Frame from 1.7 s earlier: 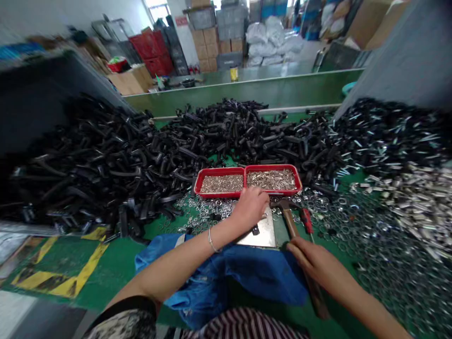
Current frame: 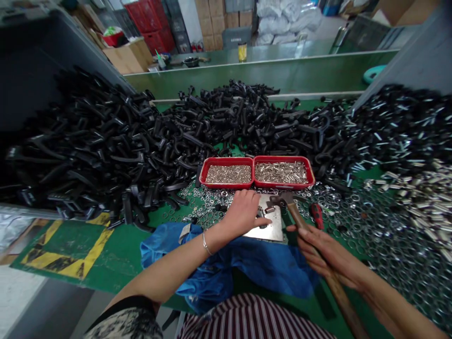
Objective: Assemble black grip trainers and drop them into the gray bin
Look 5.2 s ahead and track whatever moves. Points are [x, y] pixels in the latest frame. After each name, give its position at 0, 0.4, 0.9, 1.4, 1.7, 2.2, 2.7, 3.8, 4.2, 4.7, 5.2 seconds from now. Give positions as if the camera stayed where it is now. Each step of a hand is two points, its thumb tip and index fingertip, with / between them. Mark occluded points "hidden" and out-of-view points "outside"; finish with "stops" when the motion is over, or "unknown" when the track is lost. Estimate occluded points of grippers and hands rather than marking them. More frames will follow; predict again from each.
wooden-handled claw hammer: [318, 257] [315, 245] [319, 249] stops
black grip trainer handle with spring mount: [258, 217] [257, 217] [266, 227] [263, 223] [262, 235] [283, 239] [278, 235] [259, 228] stops
black hooked grip trainer handle: hidden hidden hidden [182, 160] [240, 208] [266, 213] [265, 207] [248, 216] stops
left hand: [270, 219]/[261, 202] [267, 227]/[257, 197] [245, 216]/[242, 195] [192, 166]/[188, 157] [245, 206]/[249, 207] [271, 202]/[276, 210] [270, 206]/[272, 210] [266, 179]/[262, 181] [265, 170]/[263, 172] [266, 167]/[264, 168] [264, 168]/[265, 167]
right hand: [301, 230]/[290, 230] [294, 227]/[291, 229] [276, 225]/[274, 218] [273, 209]/[268, 207] [266, 212]/[263, 223] [285, 208]/[286, 214] [277, 207]/[277, 211] [278, 170]/[281, 171] [276, 167]/[278, 168] [280, 158]/[279, 160] [277, 205]/[277, 209]

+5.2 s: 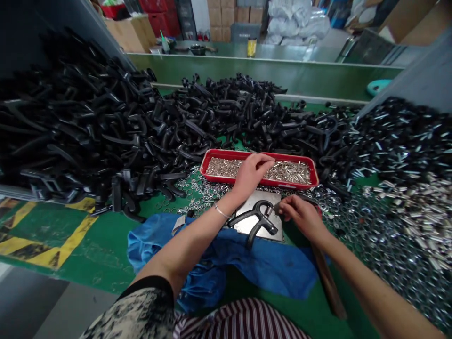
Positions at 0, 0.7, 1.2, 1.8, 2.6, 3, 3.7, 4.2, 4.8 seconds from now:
wooden-handled claw hammer: [320, 256] [315, 249] [329, 247] [318, 248] [331, 264] [309, 270] stops
red-handled screwdriver: [323, 216] [323, 216] [323, 216] [323, 216] [323, 216] [322, 217] [337, 201] [280, 198] hidden
black grip trainer handle with spring mount: [259, 227] [259, 227] [261, 226] [267, 226] [269, 224] [245, 213] [252, 216] [251, 216] [248, 220]
black hooked grip trainer handle: [249, 214] [261, 206] [257, 207] [261, 208] [264, 208] [260, 219] [266, 223] stops
left hand: [273, 164]/[273, 164] [263, 210]/[256, 212] [268, 211]/[263, 210] [265, 228]/[260, 207] [265, 226]/[260, 198] [247, 210]/[248, 199] [259, 221]/[256, 208] [260, 222]/[255, 210] [217, 166]/[216, 168]
right hand: [281, 204]/[280, 209] [287, 209]/[289, 204] [308, 224]/[311, 215] [298, 230]/[290, 212] [309, 226]/[305, 232] [320, 224]/[325, 227] [324, 200]/[325, 200] [275, 197]/[275, 199] [273, 185]/[274, 188]

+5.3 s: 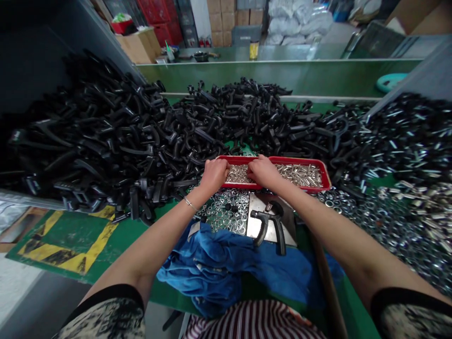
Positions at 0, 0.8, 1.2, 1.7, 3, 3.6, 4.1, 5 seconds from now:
wooden-handled claw hammer: [324, 271] [324, 271] [324, 271] [324, 271] [329, 280] [324, 262] [334, 269] [350, 265]
left hand: [227, 170]/[229, 170] [274, 216]/[268, 216] [272, 217]/[269, 215] [263, 199]/[266, 197] [263, 222]/[262, 223] [263, 210]/[263, 212] [272, 205]/[271, 208] [276, 205]/[273, 206]
right hand: [249, 173]/[252, 173] [250, 172]/[251, 172] [250, 170]/[250, 168] [279, 205]/[278, 205] [317, 254]/[328, 257] [294, 237]/[299, 248] [312, 233]/[305, 241] [318, 234]/[312, 234]

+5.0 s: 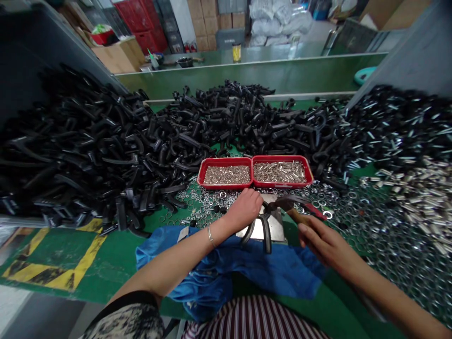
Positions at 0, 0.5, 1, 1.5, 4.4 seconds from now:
wooden-handled claw hammer: [326, 254] [322, 255] [324, 256] [309, 230] [329, 259]
left hand: [261, 204]/[259, 204] [260, 199]/[260, 202] [262, 205]/[260, 202] [261, 223]/[263, 218] [194, 213]/[194, 210]
right hand: [298, 228]/[294, 228] [303, 223]/[300, 234] [301, 222]/[296, 234] [284, 211]/[280, 212] unknown

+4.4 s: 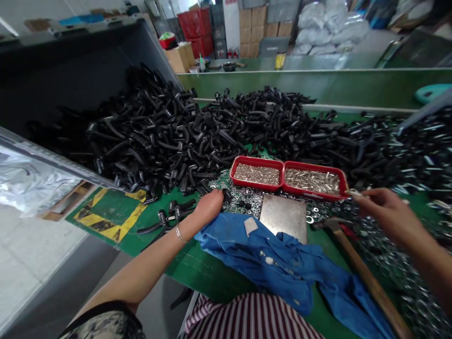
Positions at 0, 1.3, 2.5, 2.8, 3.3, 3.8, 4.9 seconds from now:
black grip trainer handle with spring mount: [225, 195] [277, 216] [281, 221] [284, 233] [276, 222] [282, 218] [287, 218]
silver coil spring: hidden [297, 226] [309, 228] [304, 230] [279, 208] [282, 207] [280, 195]
left hand: [221, 202]/[221, 201] [297, 227]/[294, 225] [289, 224]/[283, 214] [293, 226]/[288, 222] [287, 220]/[286, 226] [292, 209]/[292, 211] [291, 200]/[289, 207]

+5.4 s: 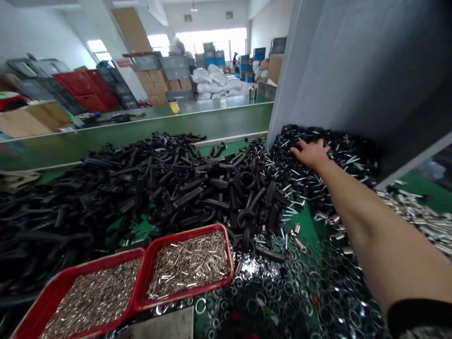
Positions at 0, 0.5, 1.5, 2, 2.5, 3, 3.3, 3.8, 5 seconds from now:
adjusting screw with black knob: hidden hidden [296, 304] outside outside outside outside outside outside
right hand: [292, 146]/[300, 143] [287, 185]/[288, 184] [290, 319]/[290, 297] outside outside outside outside outside outside

